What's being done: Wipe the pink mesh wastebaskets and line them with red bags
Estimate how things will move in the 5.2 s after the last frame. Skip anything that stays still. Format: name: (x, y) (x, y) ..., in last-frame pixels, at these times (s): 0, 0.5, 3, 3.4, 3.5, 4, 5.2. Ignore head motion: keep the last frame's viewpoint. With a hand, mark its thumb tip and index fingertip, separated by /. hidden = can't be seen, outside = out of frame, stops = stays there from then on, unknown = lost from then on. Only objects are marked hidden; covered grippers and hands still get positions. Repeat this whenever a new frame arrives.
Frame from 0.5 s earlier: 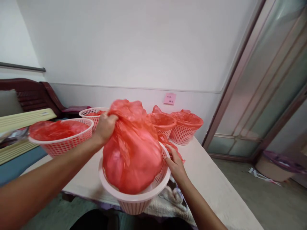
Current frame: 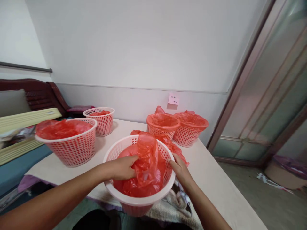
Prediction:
pink mesh wastebasket: (139, 182) (129, 178) (129, 120) stops
pink mesh wastebasket: (162, 130) (162, 130) (163, 119) (155, 101) (148, 102) (124, 161) (123, 172)
filled red plastic bag: (140, 167) (129, 172) (129, 109) stops
red plastic liner bag: (163, 121) (163, 121) (161, 112) (151, 93) (144, 95) (125, 158) (126, 167)
left hand: (138, 171)/(145, 163) (95, 205)/(103, 184) (152, 120)/(151, 120) (138, 107)/(135, 107) (127, 110)/(124, 111) (91, 179)/(100, 170) (98, 168)/(97, 169)
right hand: (168, 159)/(166, 154) (158, 161)/(155, 161) unknown

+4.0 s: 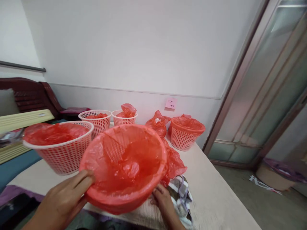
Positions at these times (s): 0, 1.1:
pink mesh wastebasket: (125, 169) (125, 185)
red plastic liner bag: (125, 166) (124, 180)
left hand: (87, 191)/(97, 180) (95, 178)/(94, 179)
right hand: (151, 188)/(149, 188) (167, 162)/(170, 166)

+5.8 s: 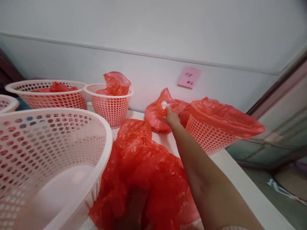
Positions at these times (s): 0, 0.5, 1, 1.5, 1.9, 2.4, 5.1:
filled red plastic bag: (160, 114) (162, 113) (161, 114) (178, 135) (177, 133) (166, 120) hidden
pile of crumpled red bags: (143, 176) (145, 176) (144, 175) (142, 185) (143, 184) (144, 181) outside
left hand: (146, 203)/(144, 183) (151, 220)/(147, 187) (151, 215)/(146, 186) (153, 225)/(150, 191) (153, 224)/(152, 191) (154, 227)/(150, 190) unknown
right hand: (164, 118)/(167, 111) (167, 122)/(170, 113) (168, 112)/(166, 110) (192, 110)/(187, 106) (203, 153)/(212, 141) (163, 131)/(164, 129) outside/(11, 90)

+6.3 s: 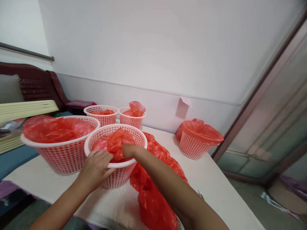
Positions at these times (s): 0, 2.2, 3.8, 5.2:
pink mesh wastebasket: (198, 142) (216, 175) (220, 172) (220, 172)
filled red plastic bag: (115, 144) (121, 139) stops
red plastic liner bag: (202, 131) (234, 161) (248, 162) hidden
pile of crumpled red bags: (156, 185) (156, 185) (156, 185) (160, 175)
left hand: (114, 164)/(110, 164) (179, 201)/(173, 193) (220, 150)/(217, 150) (162, 202)/(168, 195)
right hand: (120, 157)/(118, 156) (231, 183)/(234, 190) (258, 147)/(258, 151) (168, 197)/(164, 193)

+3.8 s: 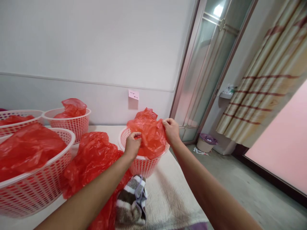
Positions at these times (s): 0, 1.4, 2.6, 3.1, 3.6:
pile of crumpled red bags: (94, 169) (96, 175) hidden (94, 175) (98, 171)
left hand: (141, 132)/(141, 133) (95, 202)/(104, 191) unknown
right hand: (162, 122)/(162, 125) (106, 193)/(104, 190) unknown

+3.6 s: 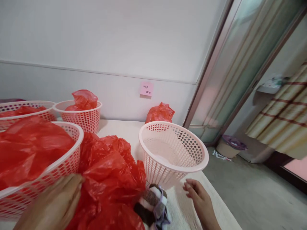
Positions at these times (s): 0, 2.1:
filled red plastic bag: (160, 114) (161, 138)
pile of crumpled red bags: (108, 182) (104, 168)
left hand: (85, 188)/(90, 182) (133, 171)/(129, 163)
right hand: (183, 185)/(183, 184) (162, 161)/(163, 164)

